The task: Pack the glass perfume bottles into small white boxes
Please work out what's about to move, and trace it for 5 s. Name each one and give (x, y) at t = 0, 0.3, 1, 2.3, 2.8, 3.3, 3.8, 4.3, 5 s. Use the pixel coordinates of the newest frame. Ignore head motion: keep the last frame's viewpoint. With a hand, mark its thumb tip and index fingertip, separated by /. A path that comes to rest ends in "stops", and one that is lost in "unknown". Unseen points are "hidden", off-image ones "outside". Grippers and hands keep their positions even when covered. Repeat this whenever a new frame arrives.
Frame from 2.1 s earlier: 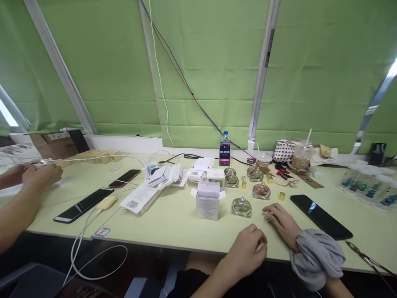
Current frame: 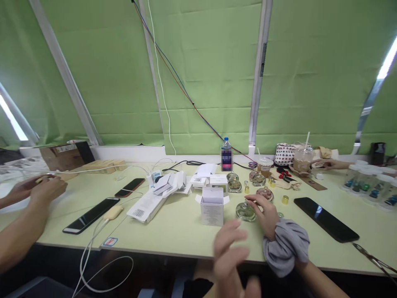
left hand: (245, 268)/(238, 248) (249, 217)/(243, 198) (244, 219)/(248, 206) (245, 220)/(250, 208) stops

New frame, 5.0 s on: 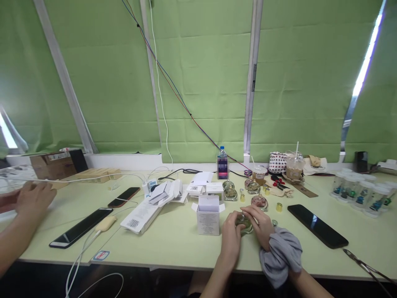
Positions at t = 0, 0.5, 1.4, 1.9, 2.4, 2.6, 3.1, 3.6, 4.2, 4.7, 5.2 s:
small silver perfume cap: (275, 223) (275, 223) (275, 223) (275, 223) (273, 224) (262, 216) (251, 208) (248, 211) (247, 214) stops
left hand: (240, 229)/(246, 218) (241, 228)/(246, 219) (240, 229)/(247, 218) (241, 229)/(246, 218) (240, 228)/(245, 217) (240, 228)/(245, 218) (243, 230)/(247, 213) (243, 230)/(249, 215) (243, 230)/(248, 215) (242, 230)/(248, 215) (243, 229)/(243, 209)
right hand: (246, 212)/(239, 211) (247, 213)/(239, 205) (246, 213)/(240, 211) (249, 213)/(245, 205) (272, 223)/(273, 224) (264, 218)/(260, 216) (254, 208)/(249, 202) (251, 210)/(242, 206) (249, 213)/(238, 208) (250, 215)/(239, 209) (249, 218)/(239, 208)

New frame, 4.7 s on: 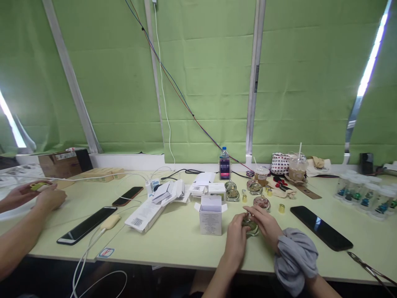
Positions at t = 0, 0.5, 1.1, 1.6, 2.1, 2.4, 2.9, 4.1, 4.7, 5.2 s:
round glass perfume bottle: (251, 226) (250, 226) (248, 218) (237, 215) (236, 220) (235, 223) (233, 227) hidden hidden hidden
small white cardboard box: (211, 219) (211, 219) (213, 221) (237, 235) (237, 237) (237, 238) (237, 239) (236, 236) stops
small silver perfume cap: (250, 214) (249, 214) (251, 211) (246, 206) (239, 213) (236, 220) (235, 224) hidden hidden (232, 220)
left hand: (245, 230)/(251, 215) (246, 229)/(246, 209) (210, 219)/(202, 202) (230, 238)/(224, 210) (231, 237)/(229, 212) (231, 238)/(232, 217) (231, 240)/(234, 220) (232, 233)/(228, 215) (229, 232)/(222, 213) (228, 233)/(220, 213)
right hand: (253, 215)/(241, 209) (252, 218)/(242, 208) (254, 218)/(249, 202) (248, 213)/(244, 193) (243, 218)/(233, 204) (243, 224)/(229, 211) (243, 229)/(231, 223) (231, 235)/(229, 224) (236, 231)/(233, 222) (242, 218)/(237, 211)

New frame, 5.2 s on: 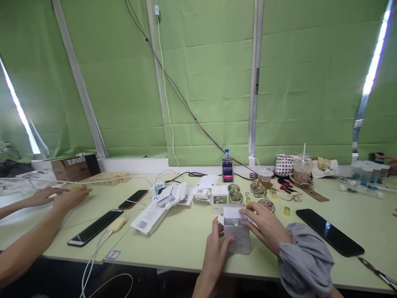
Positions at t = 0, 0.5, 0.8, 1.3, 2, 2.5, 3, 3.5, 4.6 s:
left hand: (232, 235)/(223, 215) (232, 236)/(234, 224) (232, 235)/(233, 222) (232, 236)/(232, 221) (231, 235)/(227, 215) (231, 236)/(224, 215) (230, 237)/(234, 220) (231, 235)/(225, 219) (230, 235)/(230, 221)
right hand: (245, 220)/(241, 214) (245, 220)/(237, 215) (246, 216)/(239, 217) (246, 219)/(241, 223) (246, 220)/(237, 207) (244, 215)/(236, 218) (245, 218)/(241, 211) (252, 215)/(240, 211) (251, 212)/(242, 214)

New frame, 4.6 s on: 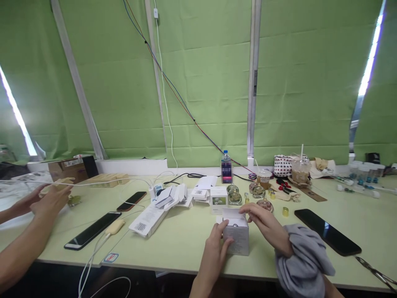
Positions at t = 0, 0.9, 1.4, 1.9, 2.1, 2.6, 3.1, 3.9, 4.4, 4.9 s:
right hand: (249, 213)/(240, 215) (247, 219)/(241, 208) (239, 220)/(231, 221) (238, 221)/(230, 221) (238, 221)/(230, 222) (239, 225)/(230, 225) (240, 223)/(230, 223) (242, 224)/(231, 222) stops

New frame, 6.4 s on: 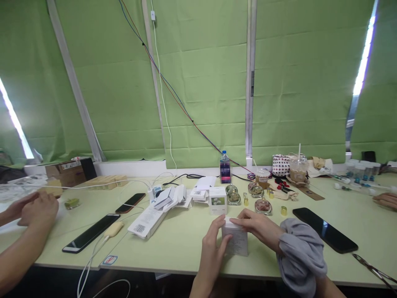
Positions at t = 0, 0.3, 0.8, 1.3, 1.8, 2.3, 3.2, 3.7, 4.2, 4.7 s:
left hand: (227, 234)/(227, 220) (226, 233)/(226, 221) (223, 232)/(229, 226) (222, 231)/(228, 227) (223, 231)/(229, 229) (224, 231)/(230, 229) (225, 233)/(231, 223) (231, 237)/(239, 223) (232, 235)/(239, 225) (228, 234)/(233, 226)

